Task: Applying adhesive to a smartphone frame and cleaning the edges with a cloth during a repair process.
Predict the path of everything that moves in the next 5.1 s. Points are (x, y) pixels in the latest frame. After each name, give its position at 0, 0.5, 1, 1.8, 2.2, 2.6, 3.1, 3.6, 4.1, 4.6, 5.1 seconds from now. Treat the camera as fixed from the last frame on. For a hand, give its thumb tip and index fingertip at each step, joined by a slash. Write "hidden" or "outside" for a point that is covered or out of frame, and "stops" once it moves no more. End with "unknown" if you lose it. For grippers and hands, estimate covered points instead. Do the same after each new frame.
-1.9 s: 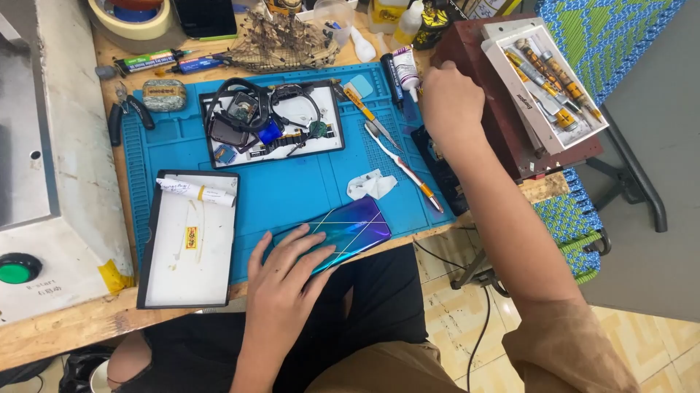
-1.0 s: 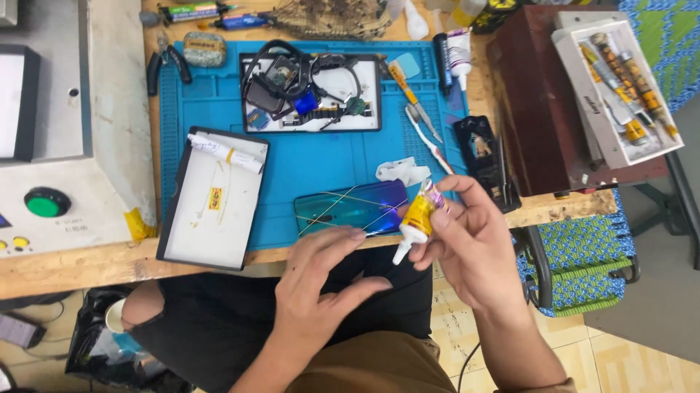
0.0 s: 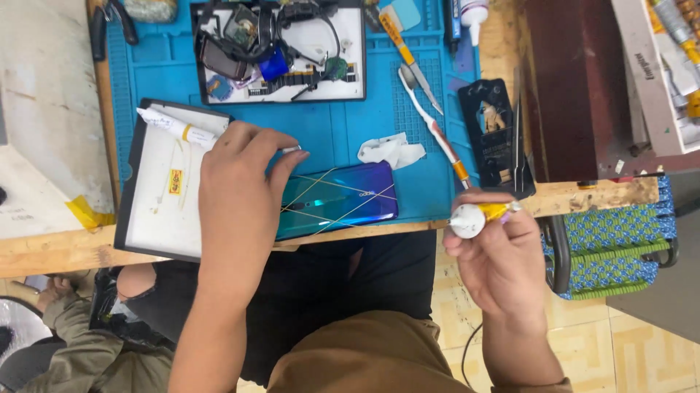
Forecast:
blue-purple smartphone with rubber bands: (331, 203) (330, 199) (329, 192) (323, 158) (322, 159) (322, 156) (323, 158) stops
yellow glue tube: (483, 215) (463, 222) (431, 204) (412, 182) (412, 186) (409, 184) (422, 198) (418, 194) (401, 180) (389, 181) (364, 179)
small white glue cap: (291, 148) (305, 153) stops
left hand: (300, 150)/(296, 147) (333, 271)/(339, 216) (305, 222)/(313, 192) (293, 166)/(310, 160) (296, 166)/(308, 155) (290, 162)/(311, 148) (290, 165)/(311, 151) (294, 169)/(310, 152) (294, 167)/(309, 152) (311, 182)/(308, 153) (306, 182)/(305, 154)
right hand: (486, 223)/(467, 201) (460, 237)/(444, 204) (422, 214)/(426, 192) (415, 205)/(398, 165) (413, 210)/(397, 163) (408, 208)/(392, 165) (423, 221)/(398, 176) (416, 212)/(395, 178) (402, 191)/(388, 164) (389, 193)/(377, 166) (366, 191)/(354, 164)

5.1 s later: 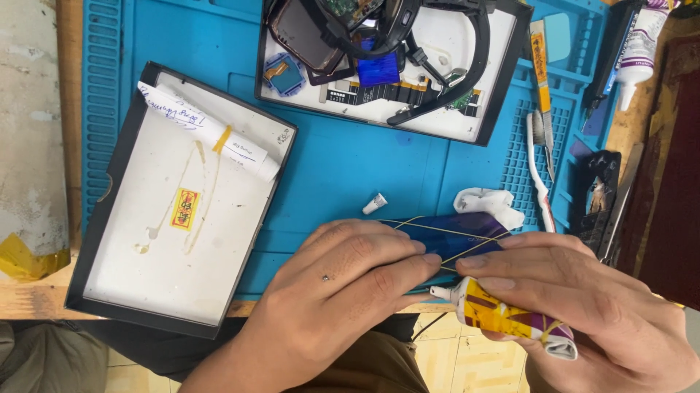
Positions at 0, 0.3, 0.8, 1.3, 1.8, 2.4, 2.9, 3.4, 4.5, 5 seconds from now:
blue-purple smartphone with rubber bands: (424, 253) (421, 255) (421, 256) (425, 256) (428, 257) (428, 256) (444, 273) (438, 299) (457, 332) (434, 314)
yellow glue tube: (506, 313) (501, 313) (501, 313) (535, 308) (546, 307) (550, 305) outside (557, 150) (514, 161) (514, 161)
small white cleaning cloth: (489, 206) (489, 206) (489, 206) (489, 206) (489, 206) (489, 206) (489, 206) (503, 214) hidden hidden
left hand: (426, 307)/(434, 263) (423, 305)/(431, 266) (420, 302)/(430, 265) (422, 302)/(435, 262) (421, 296)/(436, 263) (421, 297)/(440, 264) (418, 314)/(436, 281) (412, 339)/(432, 311) (430, 361)/(441, 336) (409, 342)/(424, 319)
right hand: (511, 336)/(484, 276) (515, 339)/(480, 276) (509, 334)/(481, 278) (534, 327)/(520, 279) (549, 326)/(542, 281) (558, 327)/(542, 273) outside (523, 225)/(525, 187) unknown

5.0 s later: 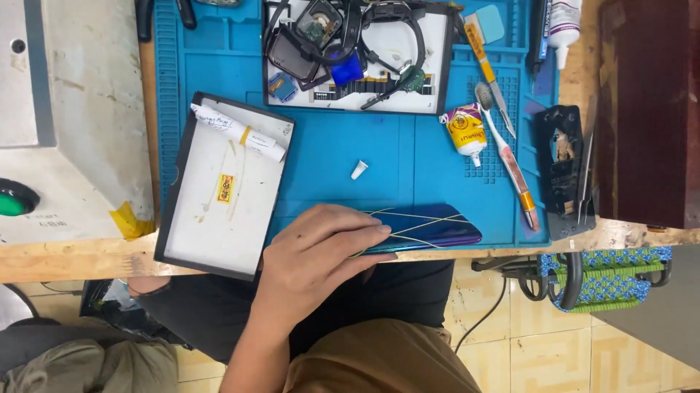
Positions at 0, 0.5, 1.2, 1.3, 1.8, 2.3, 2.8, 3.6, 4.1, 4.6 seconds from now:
blue-purple smartphone with rubber bands: (396, 230) (378, 226) (369, 223) (366, 222) (375, 221) (391, 219) (390, 218) (402, 219) (396, 225) (397, 215)
yellow glue tube: (465, 131) (465, 131) (465, 131) (465, 131) (465, 131) (465, 131) (465, 131) (465, 131) (462, 124) (590, 231)
small white cleaning cloth: hidden (490, 224) (420, 224) (401, 224) (415, 225) (462, 228) (440, 229) (530, 122) (526, 128) (526, 128)
left hand: (384, 257)/(386, 230) (382, 255)/(374, 226) (384, 255)/(375, 222) (382, 252)/(373, 224) (389, 252)/(380, 221) (400, 257)/(390, 218) (402, 252)/(390, 217) (392, 243)/(414, 221) (383, 239)/(417, 222) (389, 248)/(407, 230)

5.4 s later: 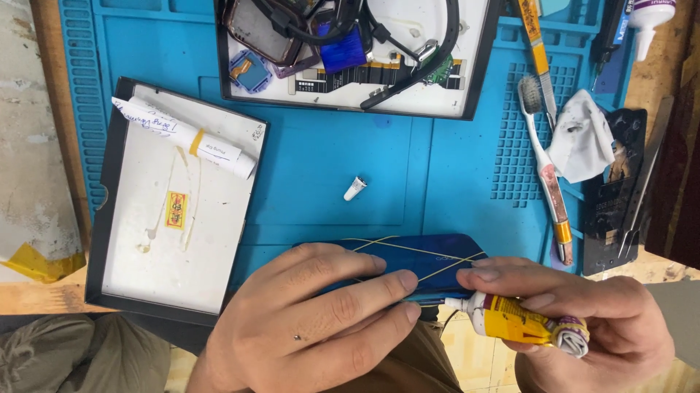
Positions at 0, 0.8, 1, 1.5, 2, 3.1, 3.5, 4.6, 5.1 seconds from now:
blue-purple smartphone with rubber bands: (383, 273) (380, 280) (380, 280) (390, 282) (396, 285) (399, 282) (401, 284) (412, 283) (410, 283)
yellow glue tube: (516, 321) (510, 328) (511, 327) (536, 324) (533, 325) (554, 321) (544, 323) (555, 318) (549, 319)
left hand: (404, 334)/(414, 313) (401, 336)/(414, 317) (400, 332)/(412, 316) (396, 339)/(415, 317) (399, 354)/(421, 321) (402, 346)/(421, 317) (402, 351)/(421, 317) (405, 386)/(422, 318) (401, 374)/(421, 317)
right hand: (525, 338)/(548, 302) (537, 354)/(540, 307) (535, 357)/(539, 307) (549, 360)/(560, 308) (553, 347)/(567, 315) (560, 338)/(588, 306) (561, 333)/(578, 310) (575, 329)/(591, 304) (575, 333)/(583, 306)

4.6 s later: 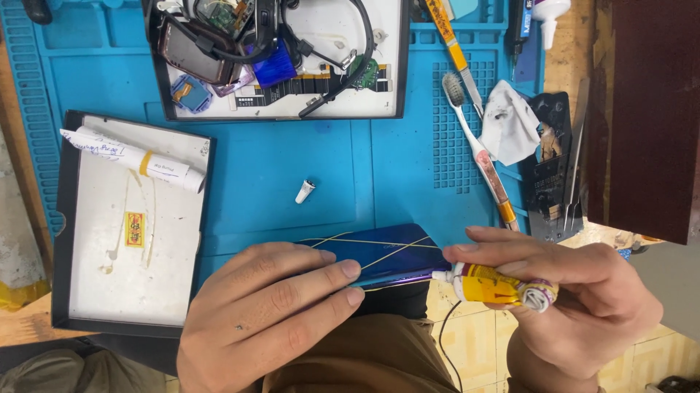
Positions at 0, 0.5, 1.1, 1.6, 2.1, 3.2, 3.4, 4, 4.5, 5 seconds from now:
blue-purple smartphone with rubber bands: (346, 263) (345, 263) (349, 265) (335, 273) (337, 274) (334, 303) (325, 301) (331, 287) (341, 285) (358, 282)
yellow glue tube: (493, 286) (487, 287) (506, 284) (449, 296) (556, 173) (404, 195) stops
small white cleaning cloth: (509, 123) (509, 123) (509, 123) (509, 123) (509, 123) (440, 310) (366, 304) (421, 279) (389, 292) (509, 261)
left hand: (336, 352)/(362, 295) (334, 342)/(360, 295) (325, 383)/(364, 298) (349, 309)/(356, 297) (339, 317)/(350, 305) (328, 340)/(344, 329) (325, 340)/(341, 326) (339, 331)/(350, 314) (349, 336)/(361, 317) (368, 330)/(367, 318)
right hand: (508, 292)/(518, 269) (506, 296)/(509, 270) (510, 291)/(522, 267) (464, 300)/(462, 274) (530, 181)/(550, 145) (451, 343)/(460, 320) (392, 371)/(361, 326) (432, 304)/(416, 291) (403, 313)/(397, 308) (508, 280)/(511, 264)

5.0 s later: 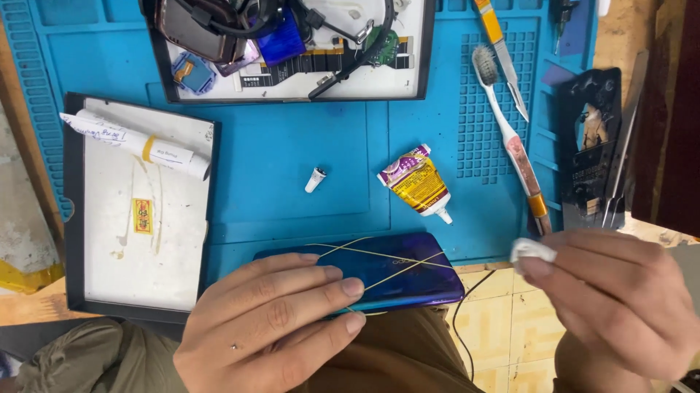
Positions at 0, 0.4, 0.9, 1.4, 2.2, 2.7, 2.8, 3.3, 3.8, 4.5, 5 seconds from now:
blue-purple smartphone with rubber bands: (355, 276) (357, 271) (362, 281) (368, 278) (341, 300) (337, 277) (338, 279) (339, 275) (340, 277) (350, 274) (350, 273)
yellow glue tube: (416, 182) (416, 182) (416, 182) (416, 182) (545, 301) (514, 327) (509, 325) (507, 330) (506, 335) (505, 314) (506, 309)
small white cleaning cloth: (532, 253) (547, 220) (531, 147) (525, 143) stops
left hand: (365, 329)/(363, 317) (352, 332)/(350, 318) outside/(347, 321) (354, 314)/(380, 292) (365, 307)/(383, 300) (362, 281)/(378, 278) (361, 281)/(379, 278) (366, 280)/(379, 276) (362, 275)/(380, 274) (372, 294)/(388, 273) (370, 280)/(389, 273)
right hand: (529, 276)/(534, 260) (550, 228)/(562, 218) (541, 144)/(545, 138) (423, 195)/(433, 126) (563, 318)/(540, 279) (517, 339)/(519, 303) (511, 340)/(516, 305) (500, 344)/(503, 304) (505, 334)/(472, 303) (518, 325)/(511, 291) (526, 316)/(513, 283)

